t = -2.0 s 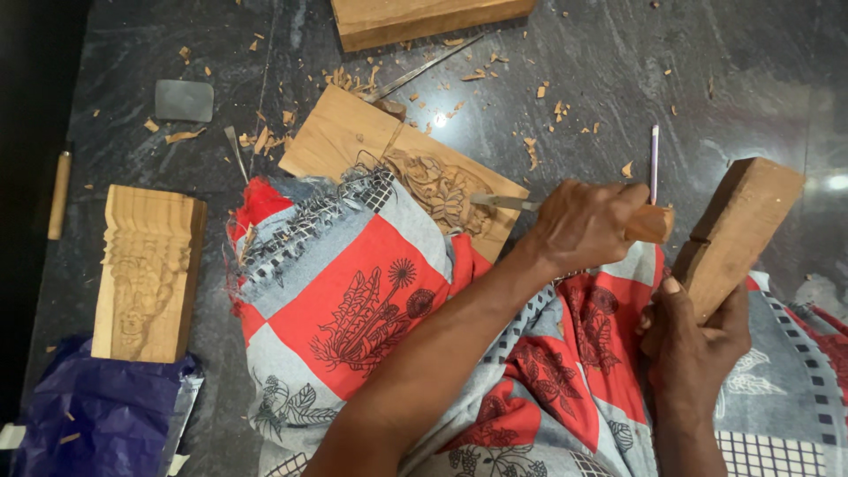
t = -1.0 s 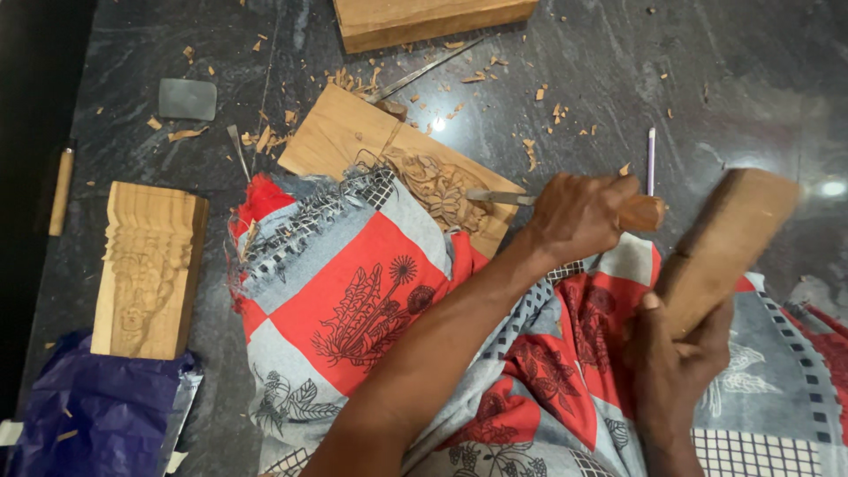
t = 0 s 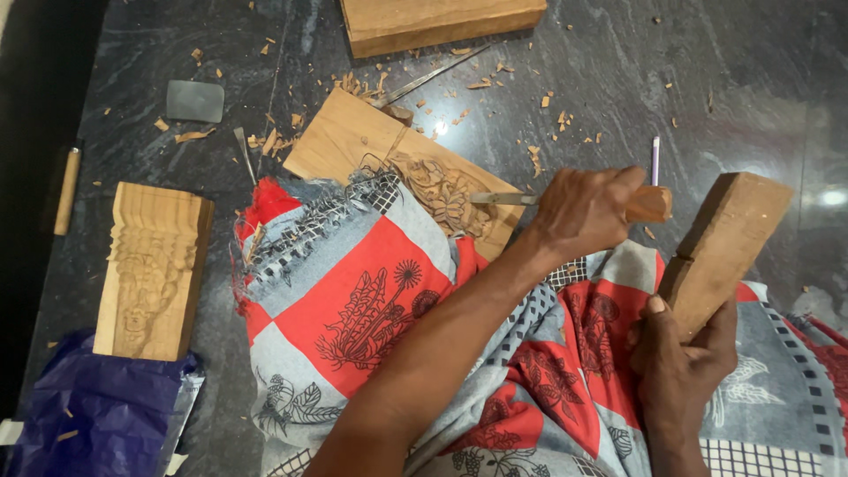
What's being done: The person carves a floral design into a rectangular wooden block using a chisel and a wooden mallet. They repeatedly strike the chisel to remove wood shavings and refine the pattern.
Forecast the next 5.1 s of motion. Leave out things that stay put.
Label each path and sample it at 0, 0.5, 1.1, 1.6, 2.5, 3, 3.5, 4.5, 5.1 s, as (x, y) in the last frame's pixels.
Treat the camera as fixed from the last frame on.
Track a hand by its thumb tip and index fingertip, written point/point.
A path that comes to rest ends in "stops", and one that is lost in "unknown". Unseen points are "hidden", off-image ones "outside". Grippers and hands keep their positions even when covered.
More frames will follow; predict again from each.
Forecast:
wooden-handled chisel: (575, 201) (571, 195) (575, 196) (570, 195) (540, 224) (529, 225) (523, 216) (553, 174) (550, 170)
wooden mallet: (718, 260) (706, 237) (742, 243) (748, 244) (689, 291) (640, 290) (635, 282) (669, 281) (705, 248)
left hand: (634, 202)/(627, 192) (633, 190)/(630, 183) (637, 198)/(633, 186) (628, 196)/(622, 186) (578, 256)/(581, 241) (567, 265)/(570, 244) (561, 256)/(568, 238) (626, 179)/(613, 157) (614, 175)/(609, 150)
right hand: (656, 299)/(693, 272) (649, 280)/(701, 246) (672, 281)/(711, 262) (676, 281)/(715, 266) (600, 341)/(637, 326) (587, 341)/(627, 320) (574, 337)/(625, 318) (613, 319)/(626, 306) (618, 287)/(646, 280)

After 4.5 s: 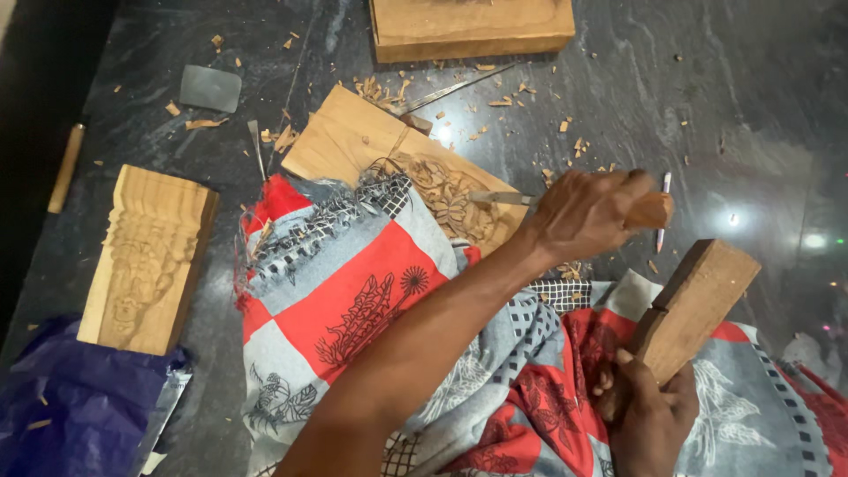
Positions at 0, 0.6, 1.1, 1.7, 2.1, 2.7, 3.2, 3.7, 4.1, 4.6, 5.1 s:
wooden-handled chisel: (575, 204) (572, 201) (559, 229) (540, 234) (554, 212) (431, 68) (652, 206) (658, 206) (666, 212) (640, 206) (517, 166)
wooden mallet: (681, 321) (722, 292) (695, 300) (660, 304) (634, 291) (589, 264) (603, 278) stops
flat wooden block with floral carving: (404, 172) (404, 172) (404, 172) (404, 172) (404, 172) (404, 172) (404, 172) (404, 172) (413, 173) (422, 176) (431, 168)
left hand: (649, 217)/(638, 194) (637, 212)/(635, 186) (606, 258)/(610, 243) (574, 275)/(578, 260) (576, 233)/(572, 209) (483, 46)/(477, 81) (487, 209)/(463, 163) (538, 236)/(551, 210) (372, 151)/(399, 91) (394, 133)/(408, 104) (343, 67)/(322, 81)
right hand: (626, 356)/(640, 343) (634, 324)/(663, 320) (610, 329)/(627, 320) (590, 341)/(612, 326) (583, 330)/(592, 323) (554, 276)/(626, 239) (622, 236)/(611, 242) (630, 237)/(622, 247) (639, 239)/(627, 252) (621, 238)/(611, 244) (489, 200)/(512, 211)

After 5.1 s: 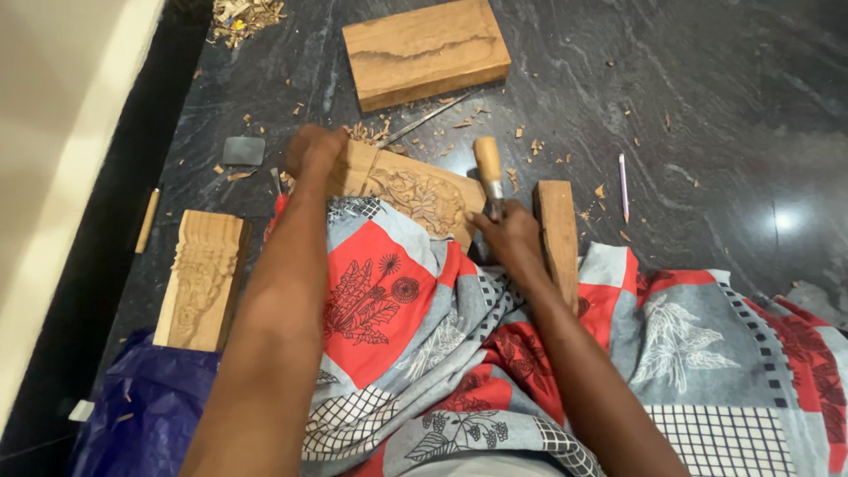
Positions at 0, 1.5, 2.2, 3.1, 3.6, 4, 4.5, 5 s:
wooden-handled chisel: (493, 186) (601, 128) (620, 76) (604, 53) (615, 106) (608, 108) (601, 161) (648, 173)
flat wooden block with floral carving: (401, 188) (454, 156) (478, 139) (472, 119) (484, 179) (469, 196) (472, 192) (465, 181)
left hand: (342, 133)/(328, 147) (296, 106)/(341, 133) (328, 112)/(377, 134) (375, 91)/(384, 107) (376, 148)/(386, 168) (381, 129)/(379, 142) (469, 241)/(467, 151) (462, 218)/(453, 134)
right hand: (474, 218)/(497, 226) (569, 159)/(569, 176) (592, 100)/(591, 110) (585, 75)/(595, 83) (596, 133)/(607, 140) (592, 129)/(602, 131) (588, 192)/(589, 193) (627, 187)/(617, 197)

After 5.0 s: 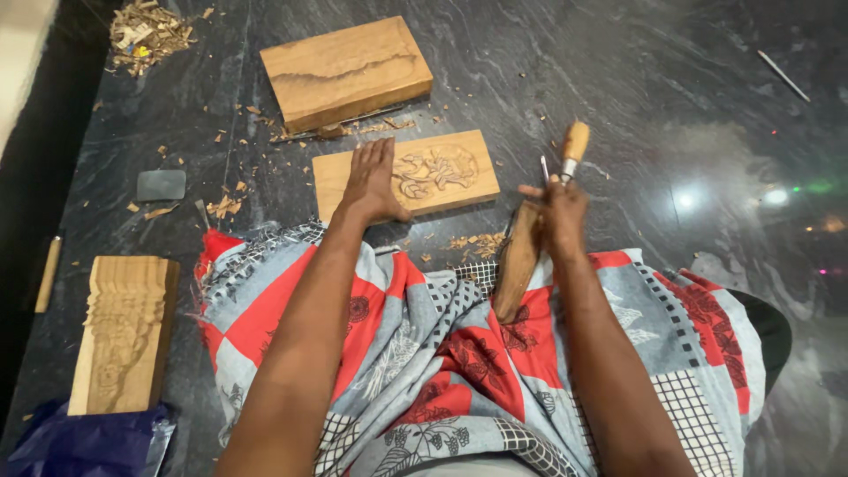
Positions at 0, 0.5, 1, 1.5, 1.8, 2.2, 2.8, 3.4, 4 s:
wooden-handled chisel: (571, 159) (579, 182) (588, 203) (580, 204) (577, 203) (576, 201) (571, 200) stops
flat wooden block with floral carving: (405, 179) (411, 203) (405, 209) stops
left hand: (408, 217)/(391, 136) (408, 244)/(393, 162) (396, 234)/(383, 162) (389, 253)/(355, 201) (404, 285)/(394, 263) (477, 283)/(453, 263) (467, 298)/(452, 295) (513, 356)/(495, 303) (503, 350)/(497, 335)
right hand: (555, 173)/(548, 184) (567, 196)/(559, 206) (578, 220)/(568, 227) (573, 225)/(564, 231) (574, 220)/(561, 230) (571, 220)/(560, 227) (565, 223)/(555, 227) stops

